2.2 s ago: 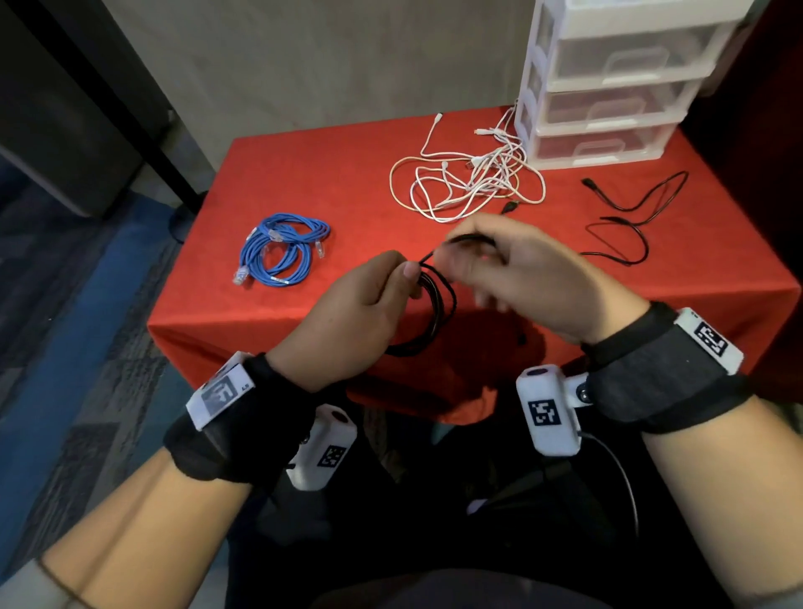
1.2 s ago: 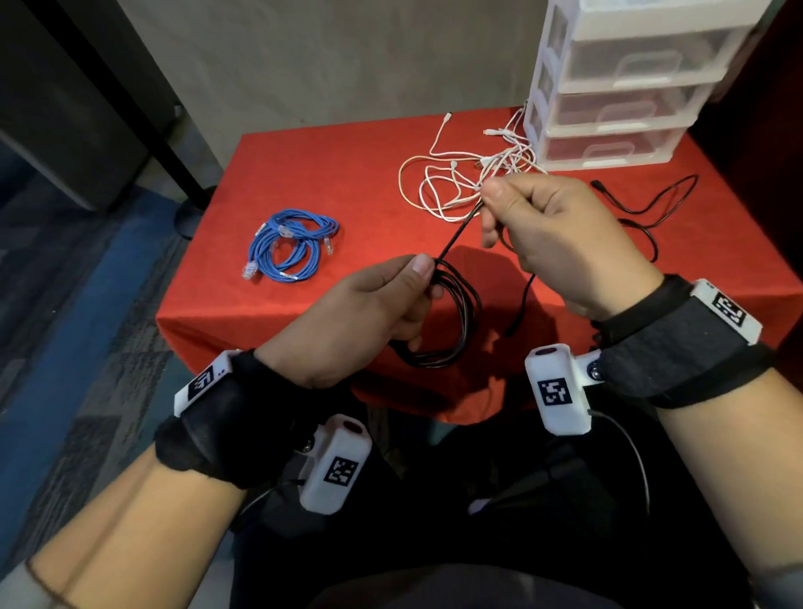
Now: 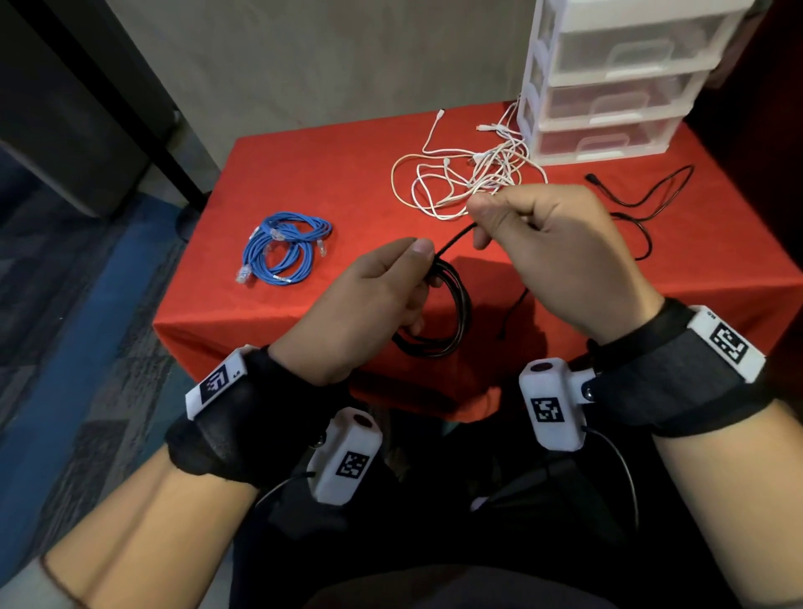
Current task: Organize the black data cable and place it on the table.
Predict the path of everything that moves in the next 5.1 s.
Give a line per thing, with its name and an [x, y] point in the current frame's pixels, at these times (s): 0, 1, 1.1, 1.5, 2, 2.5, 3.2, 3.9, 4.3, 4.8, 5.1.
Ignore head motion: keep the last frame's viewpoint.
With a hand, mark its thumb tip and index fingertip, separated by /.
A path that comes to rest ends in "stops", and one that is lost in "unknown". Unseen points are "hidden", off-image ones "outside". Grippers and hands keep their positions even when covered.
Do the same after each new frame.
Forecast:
thick black data cable: [434, 306] [410, 275] [380, 261] [387, 272] [425, 275] [428, 278] [431, 277] [372, 257] [405, 253] [421, 258] [417, 269]
left hand: [423, 242]/[430, 285] [384, 243]/[398, 269] [348, 231]/[368, 254] [361, 241]/[376, 269] [395, 252]/[418, 270] [404, 255]/[418, 270] [404, 258]/[412, 270] [336, 236]/[354, 248] [372, 240]/[398, 254] [383, 245]/[404, 255] [384, 242]/[411, 258]
right hand: [479, 196]/[485, 245] [468, 263]/[450, 265] [482, 278]/[466, 282] [473, 254]/[458, 257] [430, 264]/[414, 253] [444, 245]/[453, 243] [430, 298]/[432, 268] [492, 257]/[503, 254] [414, 278]/[431, 280] [410, 297]/[408, 288] [481, 234]/[477, 262]

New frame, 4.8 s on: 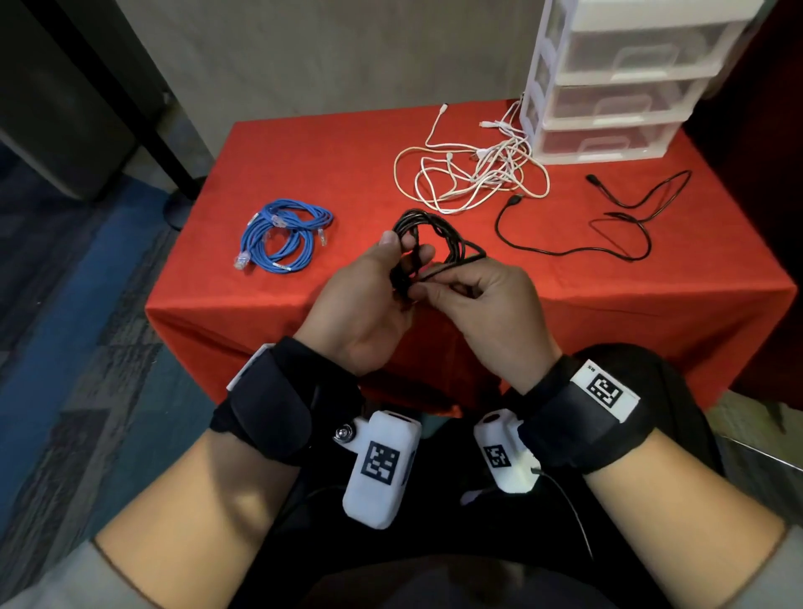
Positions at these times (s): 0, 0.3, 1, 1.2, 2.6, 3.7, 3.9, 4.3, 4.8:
thick black data cable: [430, 249] [427, 260] [469, 316] [470, 316] [453, 280] [448, 284] [447, 286] [443, 286] [334, 245]
left hand: [392, 234]/[414, 244] [394, 231]/[421, 248] [456, 278]/[473, 306] [461, 274]/[481, 304] [431, 236]/[439, 263] [436, 249]/[446, 281] [426, 258]/[446, 276] [412, 276]/[425, 277] [318, 238]/[319, 242]
right hand: [418, 287]/[416, 278] [492, 226]/[486, 254] [473, 246]/[473, 241] [475, 239]/[477, 237] [453, 274]/[464, 245] [455, 264]/[451, 249] [461, 269]/[453, 268] [451, 270]/[453, 265] [450, 253]/[441, 261]

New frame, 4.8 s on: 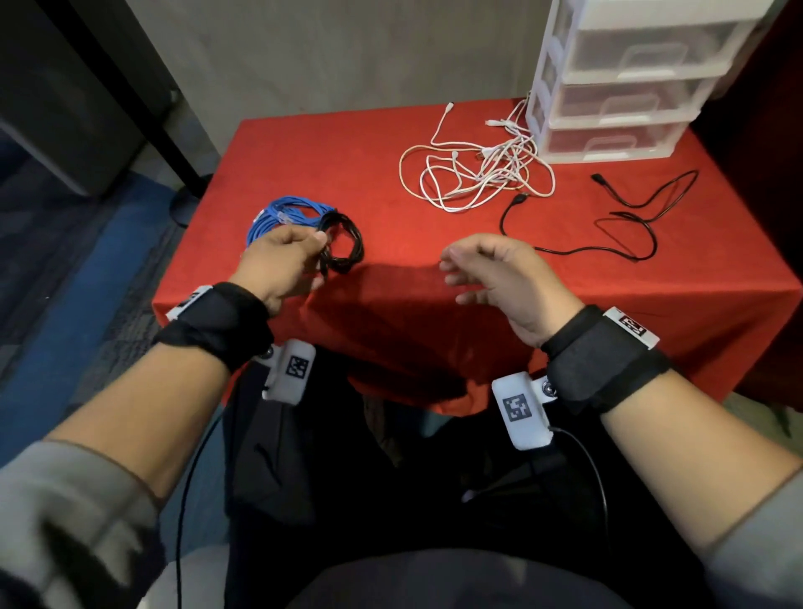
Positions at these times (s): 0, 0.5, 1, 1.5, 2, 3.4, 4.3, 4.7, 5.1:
thick black data cable: [339, 242] [315, 220] stops
thin black USB cable: [627, 221] [627, 221] [596, 251] [506, 240] [459, 268] [457, 292] [444, 288] [454, 278] [461, 275]
left hand: [323, 235]/[324, 239] [295, 207]/[292, 222] [452, 225]/[462, 247] [394, 201]/[398, 218] [436, 245]/[434, 282] [429, 254]/[424, 255] [430, 223]/[435, 249] [444, 225]/[454, 247] [450, 233]/[467, 252]
right hand: [455, 251]/[446, 258] [523, 265]/[522, 253] [468, 240]/[464, 245] [495, 239]/[505, 257] [442, 274]/[450, 257] [446, 244]/[459, 247] [448, 227]/[456, 235] [462, 225]/[471, 231] [474, 221]/[484, 229]

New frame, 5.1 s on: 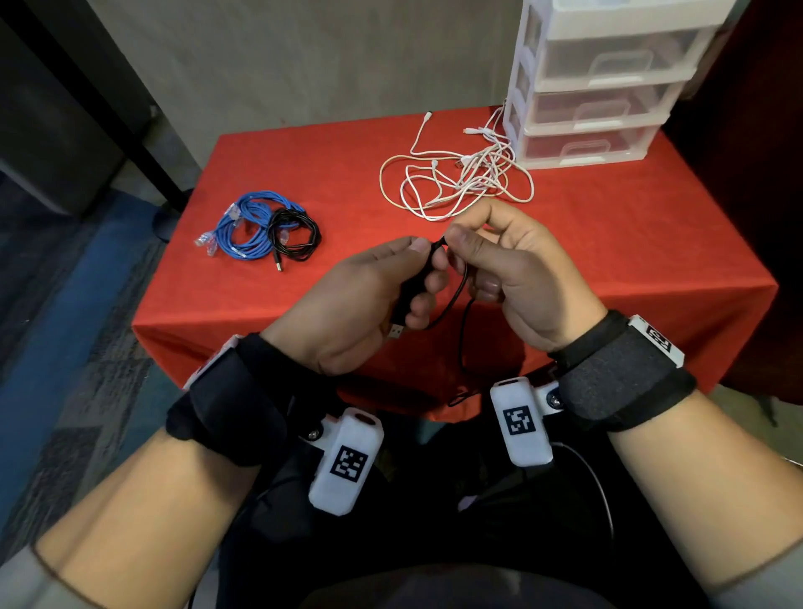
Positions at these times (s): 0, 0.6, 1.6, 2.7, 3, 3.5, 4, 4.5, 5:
thin black USB cable: [435, 289] [412, 261] [410, 279] [435, 297] [449, 270] [445, 298] [435, 282] [434, 273] [437, 265]
left hand: [426, 245]/[443, 264] [396, 222]/[404, 233] [400, 253]/[420, 269] [420, 259]/[441, 291] [424, 262]/[436, 284] [423, 271]/[432, 301] [406, 253]/[418, 285] [402, 246]/[431, 245] [406, 232]/[422, 254]
right hand: [450, 233]/[460, 240] [451, 233]/[443, 250] [455, 244]/[449, 259] [441, 258]/[444, 265] [461, 225]/[465, 236] [453, 245]/[445, 248] [421, 282]/[421, 271] [434, 285]/[452, 256] [456, 247]/[445, 257]

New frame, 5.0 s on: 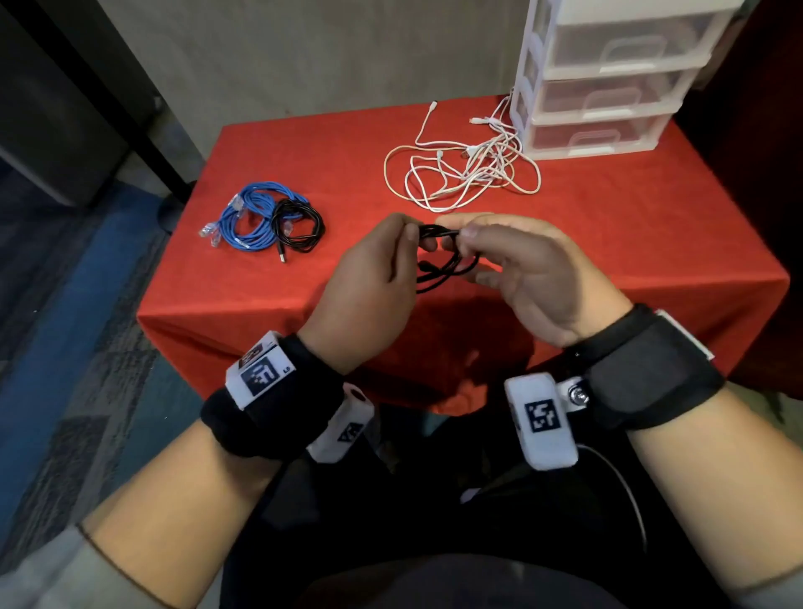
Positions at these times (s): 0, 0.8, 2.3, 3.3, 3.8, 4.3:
thin black USB cable: [442, 256] [430, 239] [437, 235] [443, 246] [450, 235] [444, 239]
left hand: [410, 222]/[427, 245] [394, 214]/[424, 230] [419, 229]/[438, 226] [420, 222]/[442, 227] [428, 209]/[448, 217] [421, 223]/[441, 226]
right hand: [462, 238]/[450, 248] [464, 224]/[451, 223] [453, 238]/[438, 232] [458, 264]/[454, 253] [464, 261]/[451, 245] [473, 247]/[465, 241]

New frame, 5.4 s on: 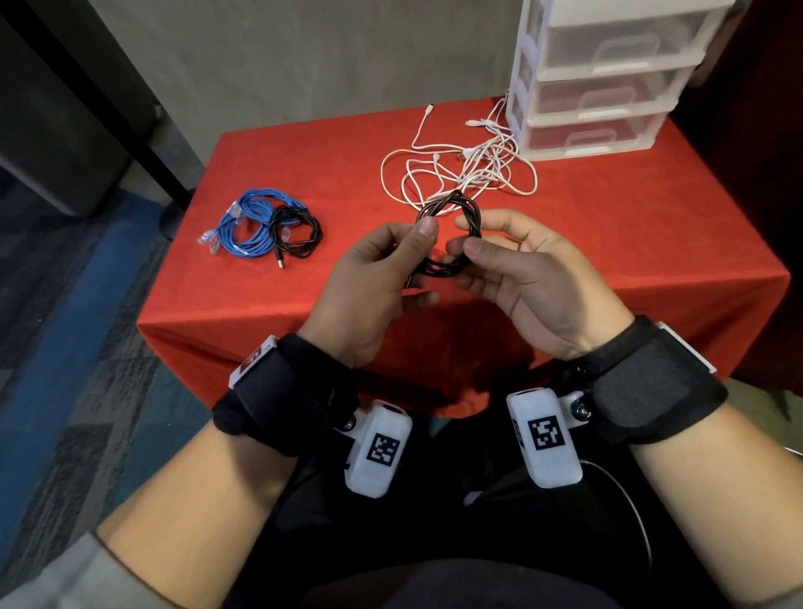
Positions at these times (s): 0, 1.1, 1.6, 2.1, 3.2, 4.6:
thin black USB cable: [447, 235] [436, 244] [439, 247] [421, 245] [423, 236] [400, 258]
left hand: [429, 224]/[434, 241] [424, 215]/[420, 245] [427, 218]/[421, 245] [410, 220]/[405, 246] [402, 203]/[406, 223] [374, 248]/[385, 253]
right hand: [466, 246]/[457, 222] [459, 249]/[457, 243] [460, 246]/[455, 233] [441, 252]/[438, 262] [436, 256]/[433, 259] [426, 234]/[410, 244]

